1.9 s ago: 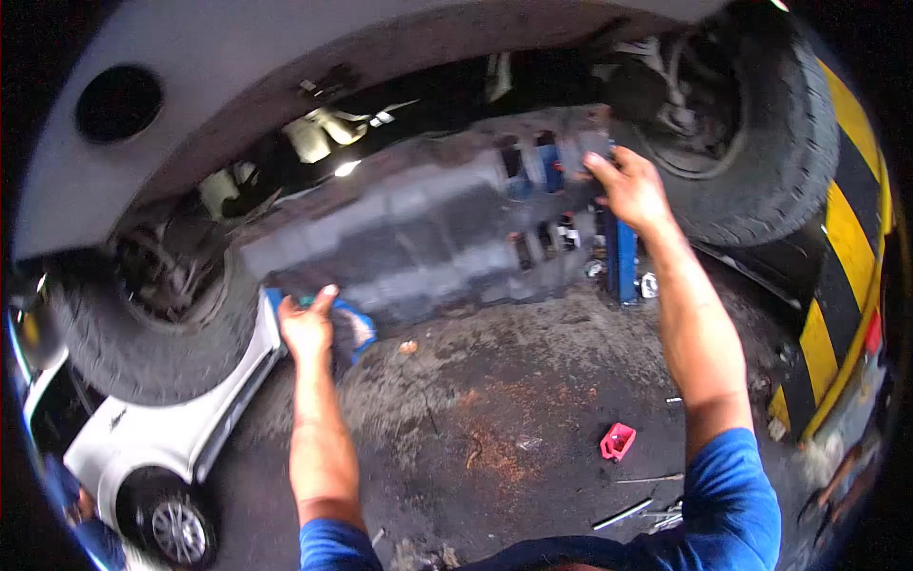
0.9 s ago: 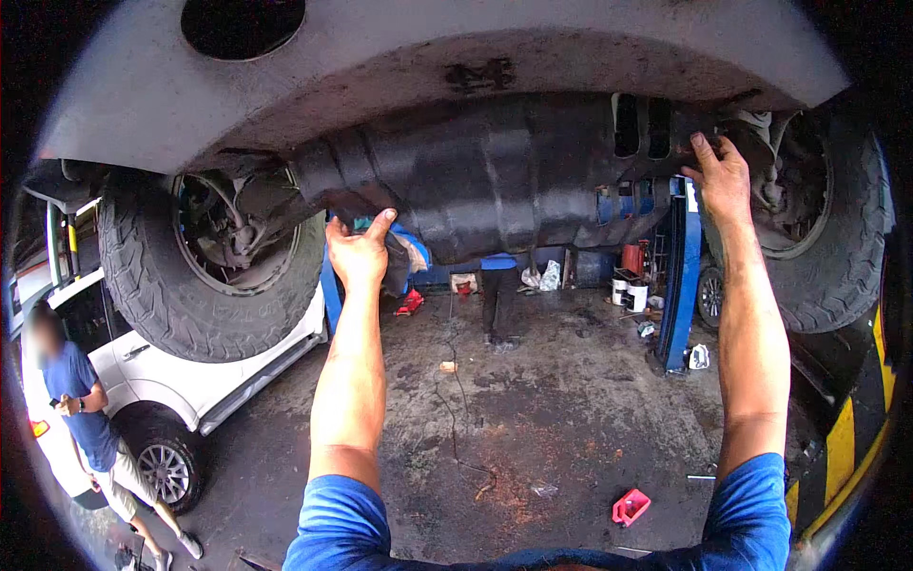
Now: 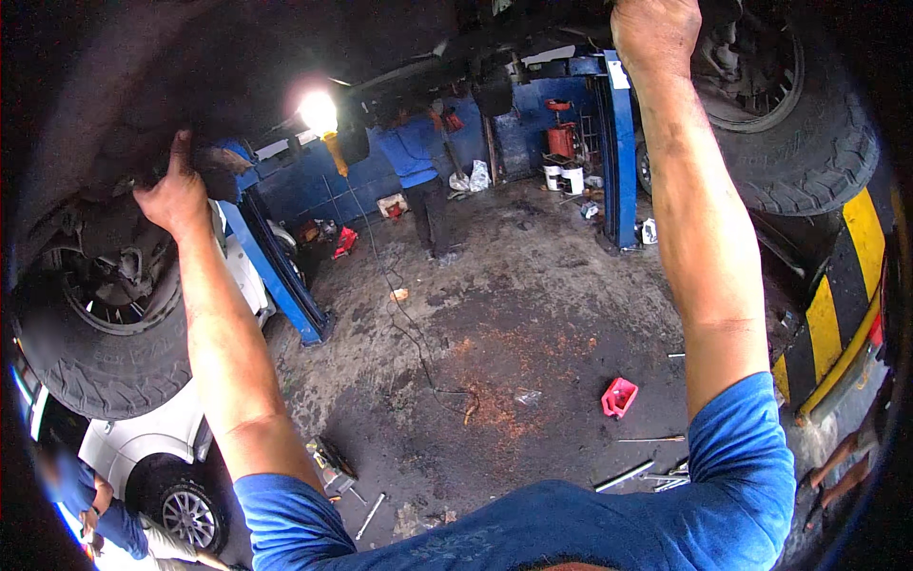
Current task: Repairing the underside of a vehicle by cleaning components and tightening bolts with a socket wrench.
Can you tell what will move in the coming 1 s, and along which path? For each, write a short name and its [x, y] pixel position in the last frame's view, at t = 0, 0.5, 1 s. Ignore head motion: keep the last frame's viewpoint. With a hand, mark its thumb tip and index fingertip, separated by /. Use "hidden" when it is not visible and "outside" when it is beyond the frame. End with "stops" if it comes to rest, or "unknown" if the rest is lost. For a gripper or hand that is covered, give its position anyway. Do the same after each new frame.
blue and gray cloth cap: [224, 167] [208, 170] [195, 165]
left hand: [182, 131]/[152, 144] [167, 146]/[151, 146] [131, 177]/[153, 135]

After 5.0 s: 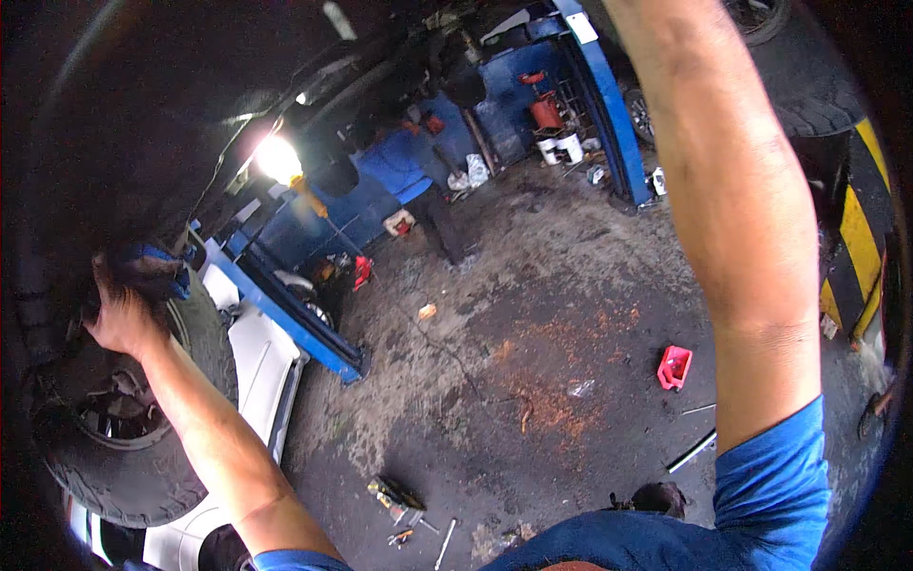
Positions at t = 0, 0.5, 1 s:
dark metal skid plate: [242, 64] [235, 57] [224, 43]

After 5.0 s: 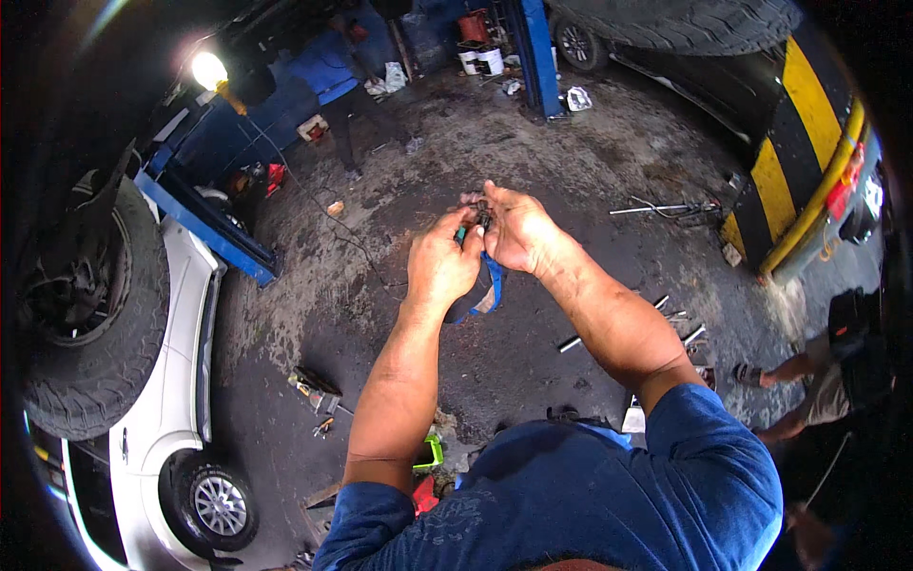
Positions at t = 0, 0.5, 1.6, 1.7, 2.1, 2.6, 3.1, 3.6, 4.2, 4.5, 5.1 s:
blue and gray cloth cap: [478, 290] [475, 324] [495, 289] [494, 286] [493, 277] [421, 182] [257, 9] [236, 8] [223, 15] [225, 12] [236, 0]
small metal bolt: [482, 217] [491, 251] [500, 231] [501, 229] [500, 221] [429, 104] hidden hidden hidden hidden hidden
left hand: [474, 230]/[468, 214] [486, 264]/[481, 254] [493, 235]/[494, 227] [492, 231]/[493, 223] [492, 222]/[492, 215] [427, 104]/[423, 98] unknown
right hand: [490, 182]/[469, 199] [495, 228]/[479, 231] [511, 231]/[505, 232] [512, 227]/[507, 229] [501, 221]/[497, 223] [433, 108]/[424, 113] unknown

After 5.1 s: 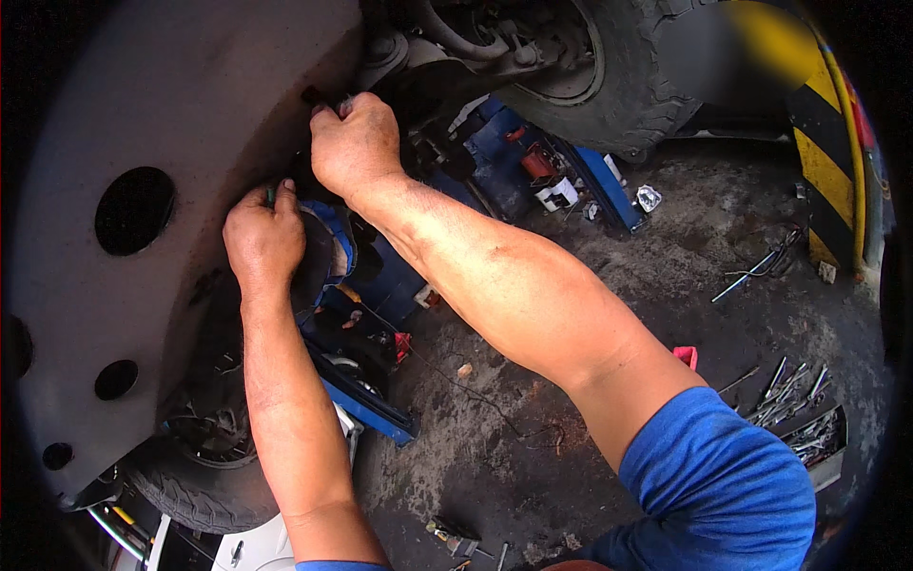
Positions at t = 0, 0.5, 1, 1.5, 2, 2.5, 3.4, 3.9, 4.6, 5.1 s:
blue and gray cloth cap: [322, 254] [328, 245] [335, 236] [343, 227] [334, 227] hidden hidden hidden [372, 218] [347, 257]
small metal bolt: [317, 104] [327, 101] [340, 100] hidden hidden hidden hidden hidden hidden hidden
left hand: [288, 181]/[278, 200] [291, 175]/[282, 190] [298, 172]/[289, 178] [300, 164]/[297, 170] [296, 161]/[293, 163] unknown
right hand: [322, 108]/[331, 125] [329, 107]/[332, 119] [343, 100]/[347, 114] [352, 91]/[360, 103] [348, 77]/[347, 92] [359, 74]/[350, 87] [374, 68]/[363, 64] [382, 64]/[372, 60] [395, 45]/[394, 45] [384, 54]/[384, 60]

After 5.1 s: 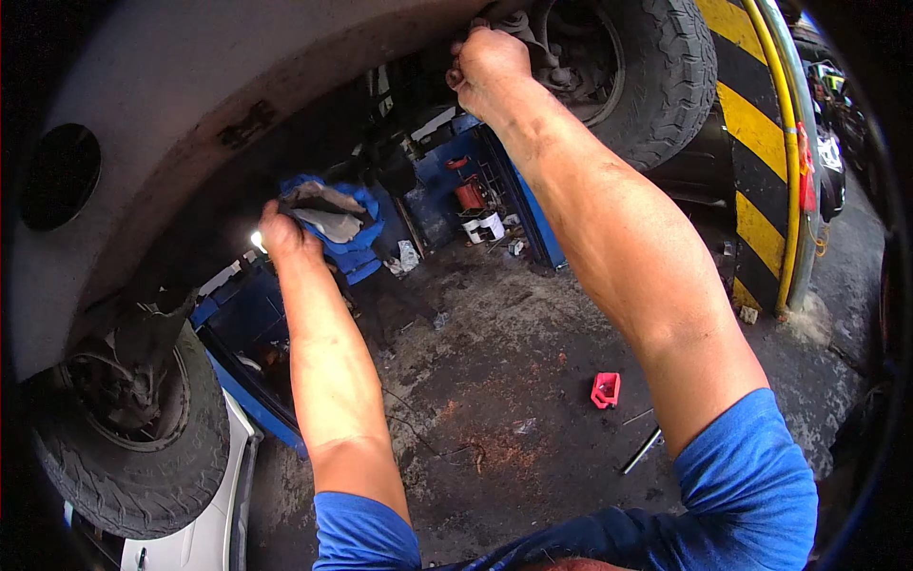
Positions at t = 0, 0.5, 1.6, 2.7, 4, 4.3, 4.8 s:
blue and gray cloth cap: [331, 214] [339, 225] [389, 142] [379, 143] [377, 152] [383, 141] [386, 143]
small metal bolt: hidden hidden [443, 34] [437, 28] [429, 42] [426, 35] [425, 36]
left hand: [274, 202]/[289, 187] [293, 203]/[299, 196] [401, 54]/[378, 51] [392, 51]/[374, 53] [387, 62]/[365, 61] stops
right hand: [464, 30]/[459, 35] [464, 33]/[452, 43] [444, 36]/[431, 55] [440, 34]/[424, 52] [432, 45]/[422, 71] stops

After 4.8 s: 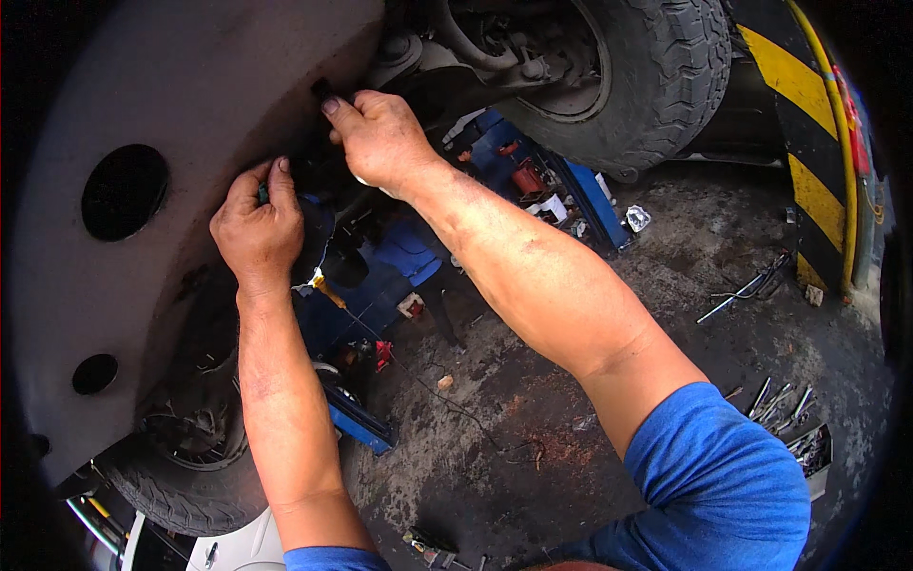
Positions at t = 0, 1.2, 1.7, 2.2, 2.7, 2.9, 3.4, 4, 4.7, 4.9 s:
blue and gray cloth cap: [314, 236] [357, 209] [399, 193] [415, 190] [425, 175] [433, 177] [431, 169] [442, 157] [444, 159] [445, 150]
left hand: [279, 162]/[270, 166] [331, 116]/[321, 116] [339, 106]/[331, 121] [352, 108]/[348, 125] [361, 102]/[362, 109] [360, 98]/[374, 100] [338, 92]/[364, 84] [360, 77]/[381, 82] [346, 94]/[364, 78] [348, 82]/[369, 80]
right hand: [328, 106]/[340, 129] [326, 104]/[334, 117] [342, 94]/[350, 112] [353, 64]/[383, 58] [294, 117]/[309, 70] [289, 115]/[296, 70] [279, 104]/[294, 63] [276, 101]/[286, 62] [278, 97]/[292, 57] [283, 96]/[298, 57]

